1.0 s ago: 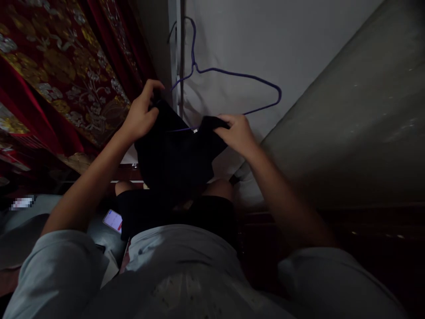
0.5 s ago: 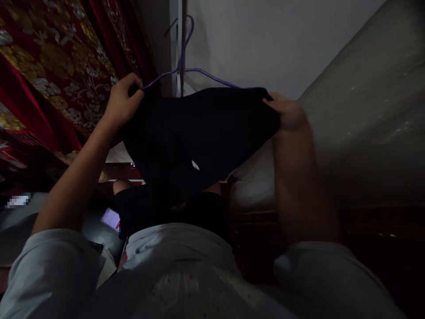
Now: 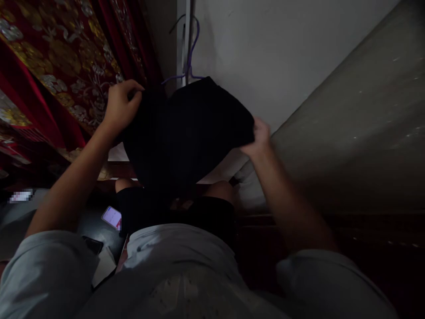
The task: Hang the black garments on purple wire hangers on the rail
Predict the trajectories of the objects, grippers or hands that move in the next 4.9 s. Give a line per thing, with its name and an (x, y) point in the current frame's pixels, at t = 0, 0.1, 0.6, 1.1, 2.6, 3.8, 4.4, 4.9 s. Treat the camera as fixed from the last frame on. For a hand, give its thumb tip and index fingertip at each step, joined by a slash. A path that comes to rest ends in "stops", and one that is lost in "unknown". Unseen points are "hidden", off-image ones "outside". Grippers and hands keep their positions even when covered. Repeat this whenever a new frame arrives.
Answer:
black garment: (183, 133) (184, 131) (193, 125) (153, 160) (175, 127) (173, 128) (172, 128) (189, 137)
purple wire hanger: (187, 78) (185, 78) (188, 51) (135, 116) (182, 81) stops
left hand: (145, 92)/(143, 85) (145, 95)/(141, 89) (139, 43)/(166, 60) (129, 104)/(127, 97) (191, 171)/(187, 161) (184, 156)/(184, 154) (152, 83)/(154, 83) (146, 151)/(149, 156)
right hand: (247, 100)/(228, 118) (261, 98)/(234, 119) (235, 130)/(230, 112) (202, 131)/(198, 126) (188, 164)/(193, 165) (187, 90)/(187, 103) (180, 124)/(182, 131) (194, 149)/(193, 154)

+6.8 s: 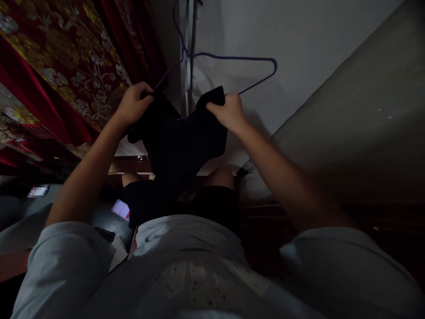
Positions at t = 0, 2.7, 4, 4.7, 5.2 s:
black garment: (181, 144) (180, 109) (175, 120) stops
purple wire hanger: (193, 78) (213, 22) (191, 69) stops
right hand: (207, 106)/(217, 107) (235, 78)/(257, 44) (198, 161)/(200, 163) (196, 164)/(198, 170) (196, 133)/(200, 144)

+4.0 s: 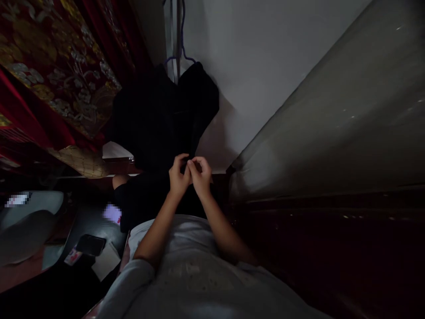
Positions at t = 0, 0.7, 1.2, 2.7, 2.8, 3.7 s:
black garment: (165, 120) (164, 120) (163, 120) (186, 114) (190, 118) (183, 166)
left hand: (190, 162)/(188, 156) (184, 164)/(179, 158) (179, 163)/(178, 158) unknown
right hand: (189, 161)/(191, 162) (186, 163)/(189, 169) (186, 133)/(189, 143) (169, 133)/(170, 143) (182, 135)/(182, 144) (179, 137)/(181, 138)

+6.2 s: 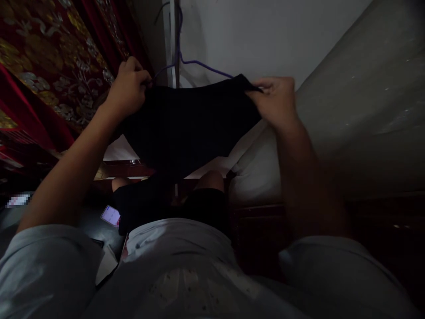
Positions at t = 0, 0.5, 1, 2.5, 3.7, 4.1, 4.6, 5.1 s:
black garment: (185, 126) (178, 131) (182, 125) (166, 141) (168, 119) (167, 121) (161, 123) (167, 131)
purple wire hanger: (183, 71) (176, 69) (179, 66) (138, 80) (167, 75) stops
left hand: (141, 89)/(150, 86) (132, 87)/(133, 82) (138, 107)/(144, 105) (135, 87)/(125, 63) (175, 158)/(159, 144) (179, 161)/(179, 153) (173, 159)/(172, 155) (174, 106)/(172, 96)

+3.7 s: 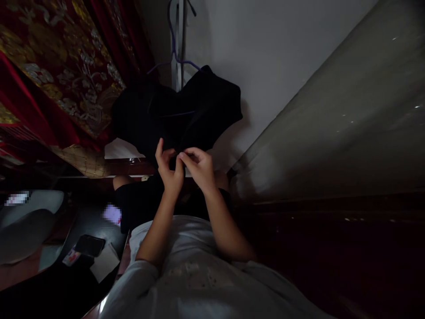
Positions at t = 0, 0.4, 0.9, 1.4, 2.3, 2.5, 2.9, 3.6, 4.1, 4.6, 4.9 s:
black garment: (174, 115) (173, 117) (167, 119) (173, 127) (178, 119) (186, 144) (173, 163) (183, 150) (178, 147) (176, 138) (183, 129)
purple wire hanger: (175, 69) (175, 69) (175, 69) (175, 69) (175, 69) (175, 69) (175, 69) (175, 69) (175, 69) (188, 76) (180, 69)
left hand: (181, 155)/(165, 141) (185, 158)/(184, 150) (178, 157)/(176, 152) (181, 101)/(180, 91) unknown
right hand: (180, 153)/(182, 153) (185, 154)/(186, 154) (178, 105)/(178, 114) (182, 82)/(182, 97) (176, 147)/(179, 154) (196, 144)/(196, 149) (170, 165)/(168, 158) (202, 102)/(212, 109) (200, 105)/(208, 108) (203, 105)/(210, 108) (224, 95)/(236, 75)

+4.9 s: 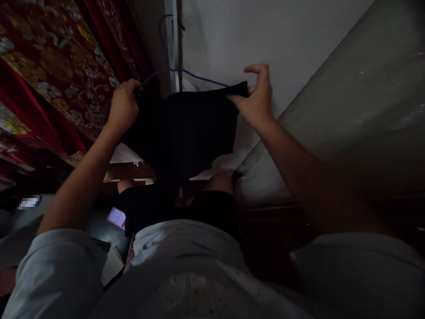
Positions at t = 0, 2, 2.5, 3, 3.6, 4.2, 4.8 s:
black garment: (183, 135) (176, 184) (173, 132) (169, 136) (173, 141) (173, 134) (174, 128)
purple wire hanger: (176, 80) (176, 123) (211, 62) (191, 63) (184, 79) stops
left hand: (143, 93)/(147, 89) (186, 136)/(183, 136) (132, 101)/(141, 111) (151, 145)/(149, 144) (154, 173)/(151, 171) (184, 177)/(183, 168) (185, 171)/(187, 171)

